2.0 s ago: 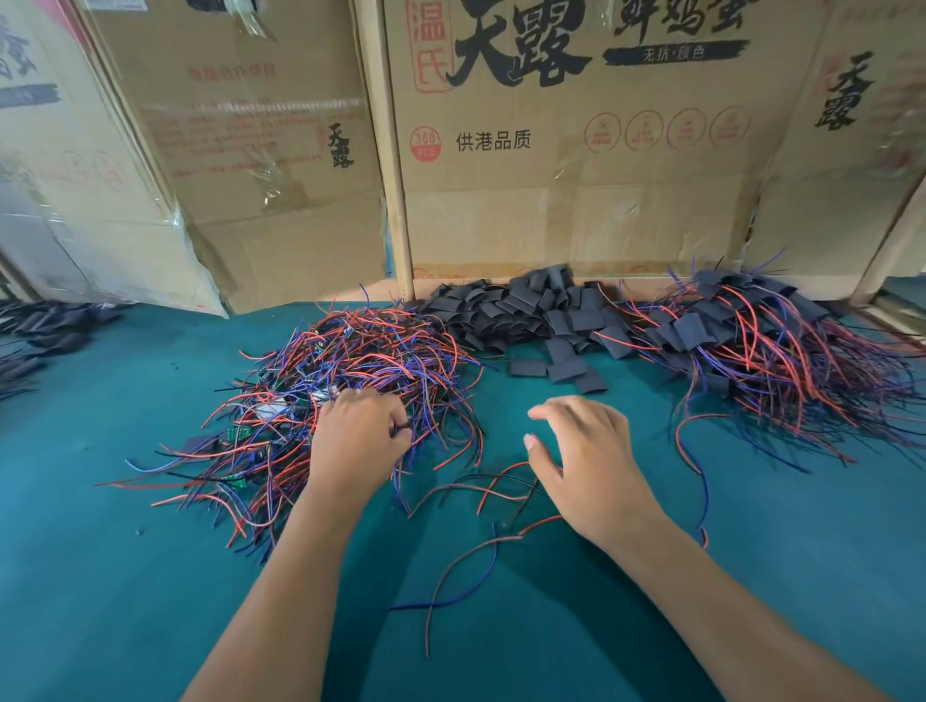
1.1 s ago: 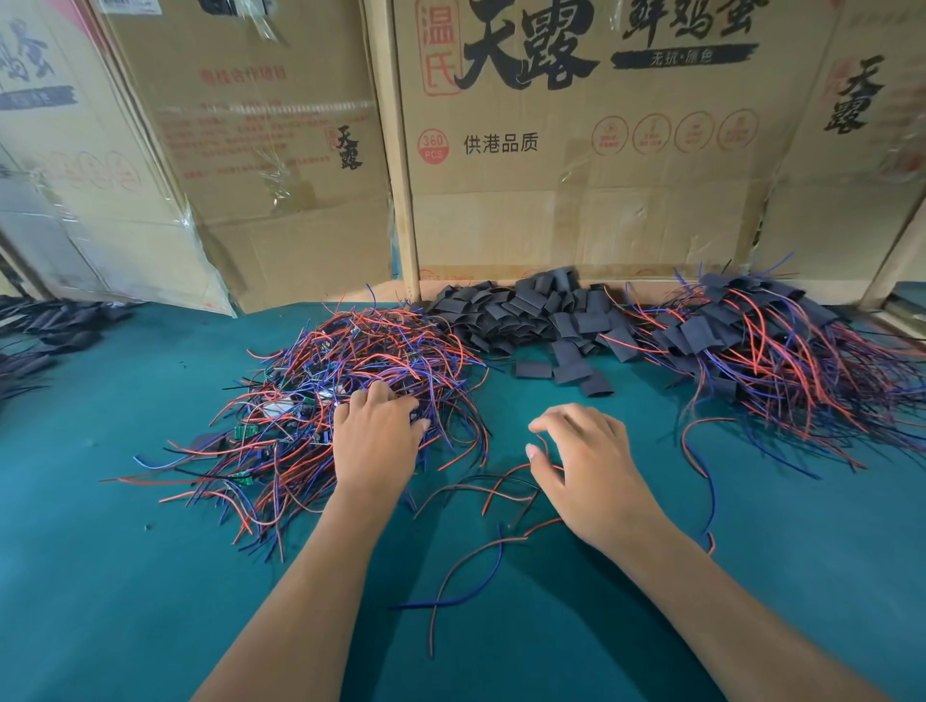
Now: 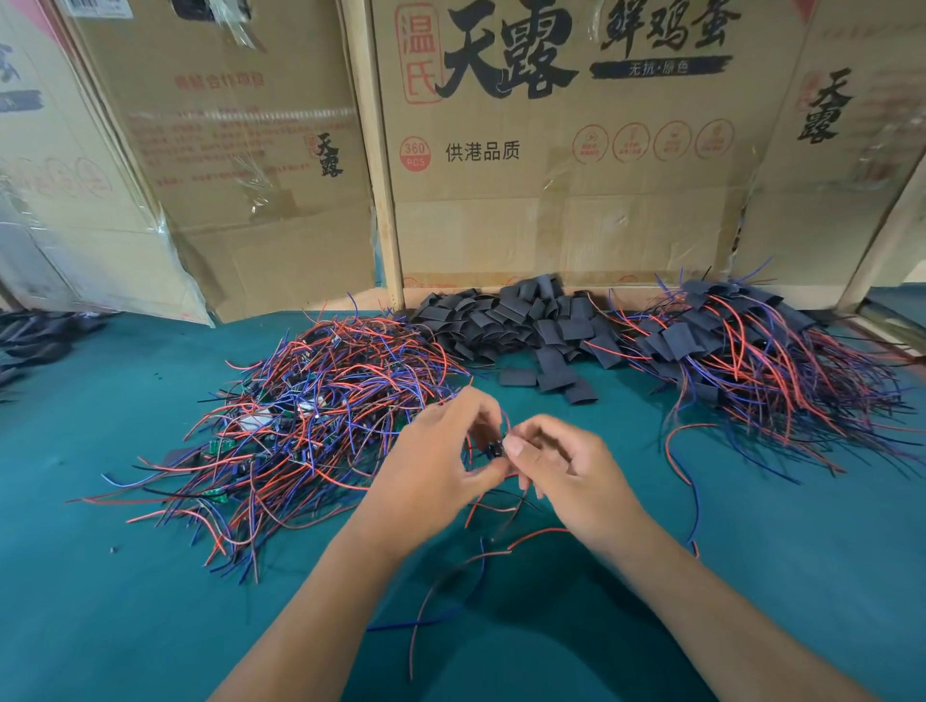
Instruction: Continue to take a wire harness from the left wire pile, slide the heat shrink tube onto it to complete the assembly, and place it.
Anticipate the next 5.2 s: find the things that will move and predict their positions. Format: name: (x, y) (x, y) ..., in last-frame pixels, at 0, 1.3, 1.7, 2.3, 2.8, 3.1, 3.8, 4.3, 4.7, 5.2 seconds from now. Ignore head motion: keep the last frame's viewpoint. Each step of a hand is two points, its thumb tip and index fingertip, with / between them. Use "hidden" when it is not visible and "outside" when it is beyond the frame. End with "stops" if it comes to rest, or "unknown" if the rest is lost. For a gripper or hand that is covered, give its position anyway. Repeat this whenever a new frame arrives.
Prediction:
small circuit board with colored wires: (495, 450) (576, 390) (533, 423) (508, 470) (487, 521) (494, 531) (500, 545) (502, 576) stops
black heat shrink tube: (518, 378) (518, 378) (518, 378) (518, 378) (518, 378) (518, 378) (495, 365) (513, 427) (541, 415) (550, 391)
left hand: (513, 457)/(499, 432) (527, 440)/(529, 427) (506, 406)/(529, 405) (441, 383)/(460, 393) (450, 409)/(466, 416) (457, 406)/(476, 420) (465, 413)/(483, 419) (502, 424)/(514, 443) (514, 429)/(525, 447) (517, 432)/(527, 453)
right hand: (507, 444)/(507, 457) (587, 379)/(582, 394) (539, 410)/(533, 429) (505, 449)/(514, 481) (539, 435)/(549, 453) (526, 360)/(524, 350) (518, 363)/(516, 373) (515, 429)/(513, 435) (540, 414)/(520, 405) (558, 391)/(538, 370)

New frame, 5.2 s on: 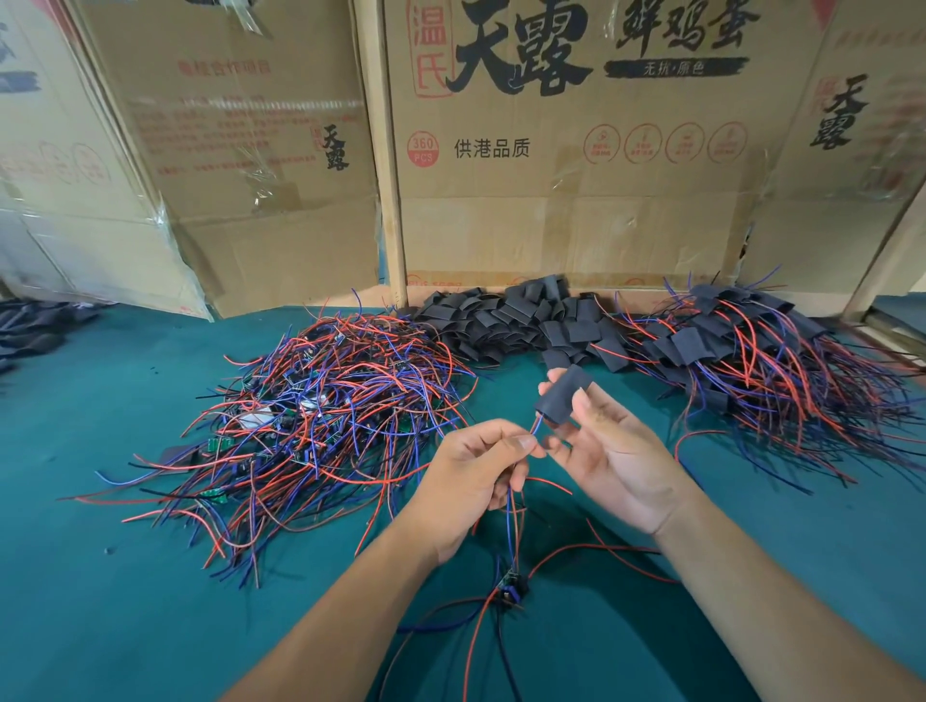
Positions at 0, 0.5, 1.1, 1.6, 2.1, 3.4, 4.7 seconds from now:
small circuit board with colored wires: (512, 588) (513, 587) (513, 580) (506, 472) (513, 437) (517, 431) (610, 363)
black heat shrink tube: (563, 395) (544, 419) (539, 438) (548, 427) (548, 419) (543, 417) (617, 360)
left hand: (527, 437)/(539, 459) (518, 459)/(506, 454) (531, 607)/(481, 572) (516, 484)/(489, 485) (523, 448)/(499, 457) (511, 437)/(512, 448) (523, 458)/(520, 451)
right hand: (571, 396)/(551, 374) (550, 419)/(529, 398) (541, 435)/(525, 426) (551, 428)/(531, 410) (556, 426)/(541, 398) (546, 425)/(532, 397) (608, 354)/(608, 355)

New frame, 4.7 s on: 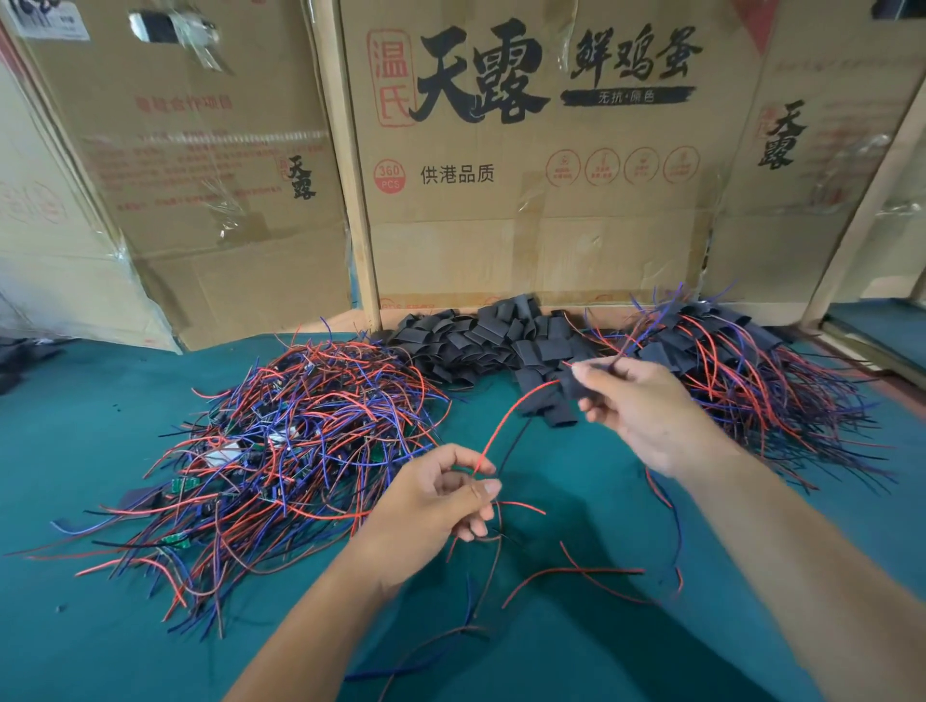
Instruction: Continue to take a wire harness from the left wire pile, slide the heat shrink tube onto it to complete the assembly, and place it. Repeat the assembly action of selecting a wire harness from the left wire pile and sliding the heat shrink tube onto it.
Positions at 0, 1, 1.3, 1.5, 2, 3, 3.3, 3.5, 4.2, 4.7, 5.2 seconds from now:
small gray plastic housing: (281, 436) (281, 436) hidden hidden hidden (284, 410) (301, 393) (330, 421) (431, 590) stops
left hand: (493, 484)/(491, 476) (434, 454)/(441, 467) (288, 409)/(306, 414) (303, 431)/(290, 423) (303, 431)/(293, 417) (295, 414)/(260, 427) (301, 374)/(304, 405) (321, 414)/(331, 439) (217, 457)/(212, 461) (243, 450)/(217, 429) (239, 447)/(212, 434)
right hand: (574, 374)/(574, 375) (525, 452)/(524, 443) (514, 466)/(511, 455) (509, 466)/(507, 456) (509, 473)/(505, 471) (506, 478)/(504, 484) (506, 479)/(504, 487) stops

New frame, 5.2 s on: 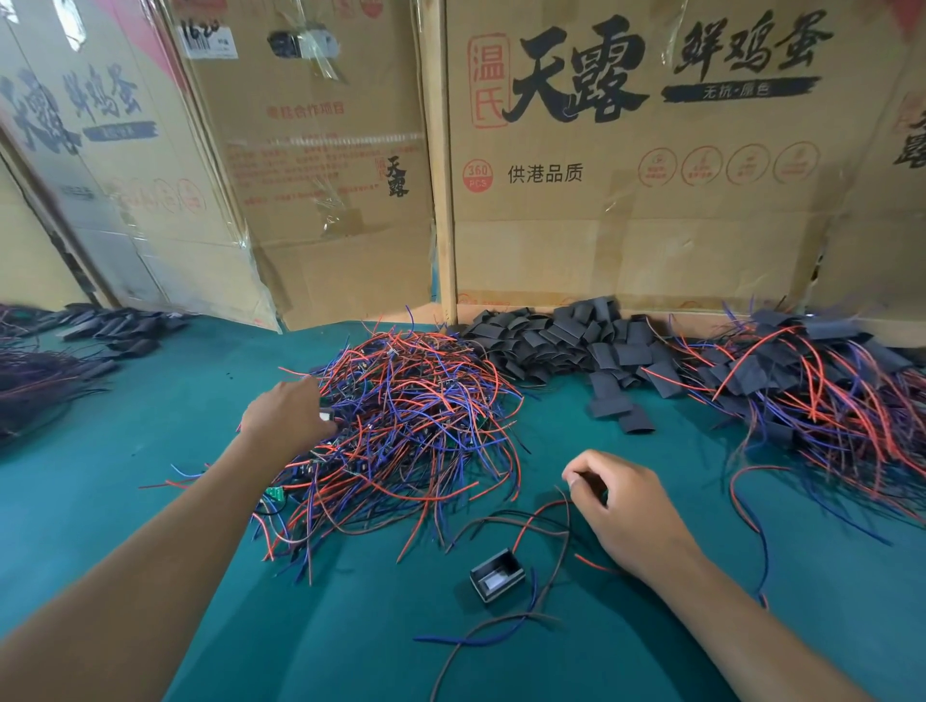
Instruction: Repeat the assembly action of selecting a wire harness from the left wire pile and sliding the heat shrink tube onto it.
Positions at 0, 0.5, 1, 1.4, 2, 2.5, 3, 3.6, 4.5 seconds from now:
small gray plastic housing: (326, 415) (413, 485) (394, 531) stops
small circuit board with colored wires: hidden hidden hidden hidden (483, 359) (525, 434) (551, 459) (528, 448) (492, 508)
left hand: (328, 420)/(307, 406) (346, 431)/(335, 434) (340, 441)/(334, 432) (353, 419)/(333, 408) (488, 339)/(499, 325) (520, 424)/(528, 416) (566, 470)/(557, 441) (531, 440)/(536, 431) (484, 405)/(509, 417)
right hand: (573, 482)/(573, 492) (573, 481)/(572, 493) (573, 482)/(572, 493) (571, 481)/(571, 492) (572, 479)/(575, 493) (593, 442)/(579, 458) (561, 456)/(560, 463) (570, 466)/(566, 463) (533, 539)/(526, 534)

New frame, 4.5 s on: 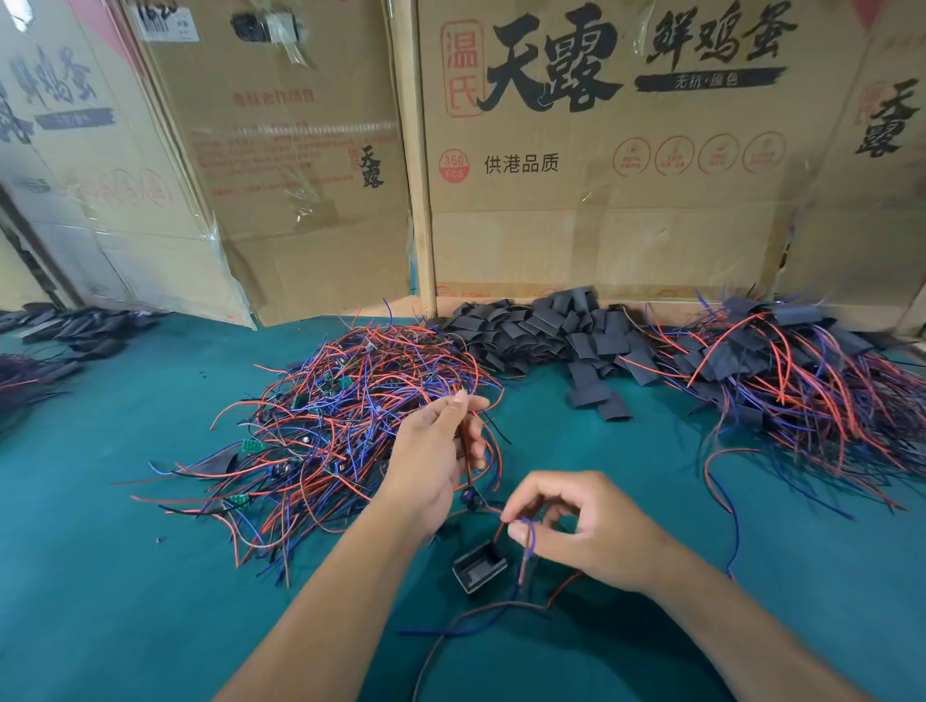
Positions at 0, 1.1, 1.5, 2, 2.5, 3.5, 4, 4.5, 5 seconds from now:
small circuit board with colored wires: (473, 499) (499, 525) (501, 531) (500, 538) (501, 536) (506, 539) (514, 521) (530, 449) (548, 439)
black heat shrink tube: (590, 394) (561, 408) (550, 413) (559, 461) (599, 410) (562, 447) (556, 462) (576, 435) (584, 432)
left hand: (464, 397)/(489, 408) (488, 400)/(512, 415) (509, 407)/(527, 431) (535, 427)/(546, 458) (538, 430)/(550, 462) (535, 473)/(524, 474) (528, 531)/(506, 524) (545, 470)/(530, 456) (541, 453)/(541, 439)
right hand: (514, 528)/(507, 523) (597, 395)/(577, 377) (565, 408)/(551, 386) (557, 453)/(540, 445) (606, 420)/(589, 385) (555, 465)/(548, 432) (549, 473)/(546, 448) (571, 447)/(565, 420) (579, 442)/(572, 417)

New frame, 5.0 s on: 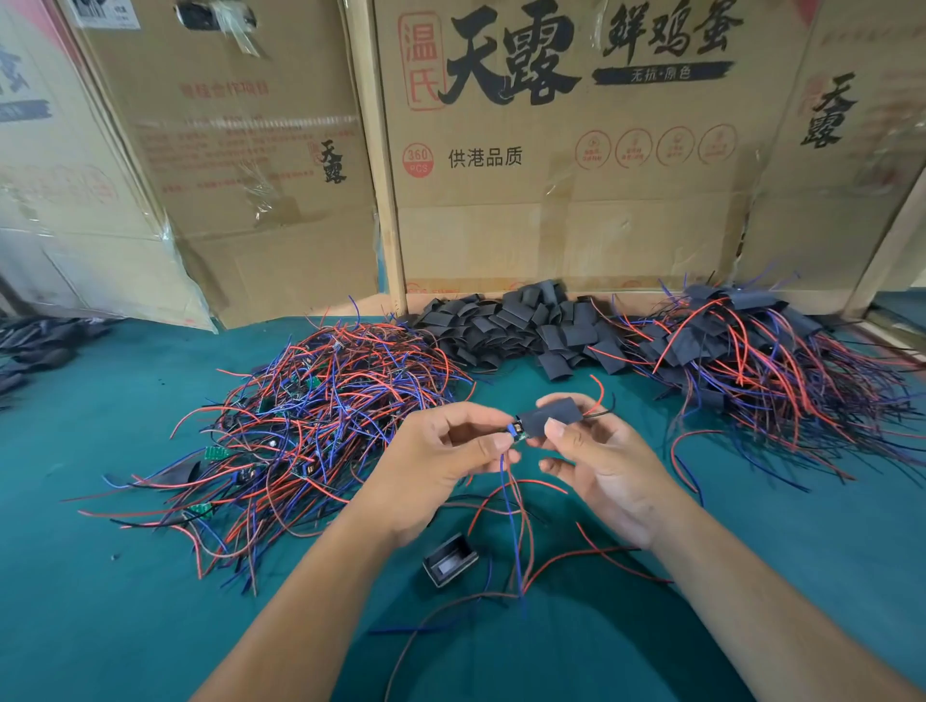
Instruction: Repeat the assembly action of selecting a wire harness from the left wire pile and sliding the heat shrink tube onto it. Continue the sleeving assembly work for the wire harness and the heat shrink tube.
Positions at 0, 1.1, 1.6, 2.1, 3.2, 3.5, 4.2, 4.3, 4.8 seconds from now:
small circuit board with colored wires: (517, 428) (512, 440) (514, 446) (539, 439) hidden hidden hidden hidden hidden
black heat shrink tube: (551, 420) (536, 430) (522, 440) (545, 433) (713, 274) stops
black heat shrink tube: (598, 416) (598, 416) (598, 416) (598, 416) (598, 416) (598, 416) (573, 417) (556, 424) (577, 436)
left hand: (509, 442)/(510, 429) (510, 438)/(507, 434) (514, 450)/(505, 438) (523, 453)/(527, 456) (480, 425)/(491, 445) (480, 425)/(489, 446) (471, 419)/(479, 439) (429, 400)/(441, 420) (339, 431)/(328, 444)
right hand: (547, 429)/(540, 405) (528, 446)/(523, 419) (524, 449)/(512, 434) (543, 426)/(545, 437) (616, 319)/(606, 333) (538, 357)/(570, 359) (539, 429)/(576, 421) (523, 442)/(556, 430) (543, 425)/(554, 454)

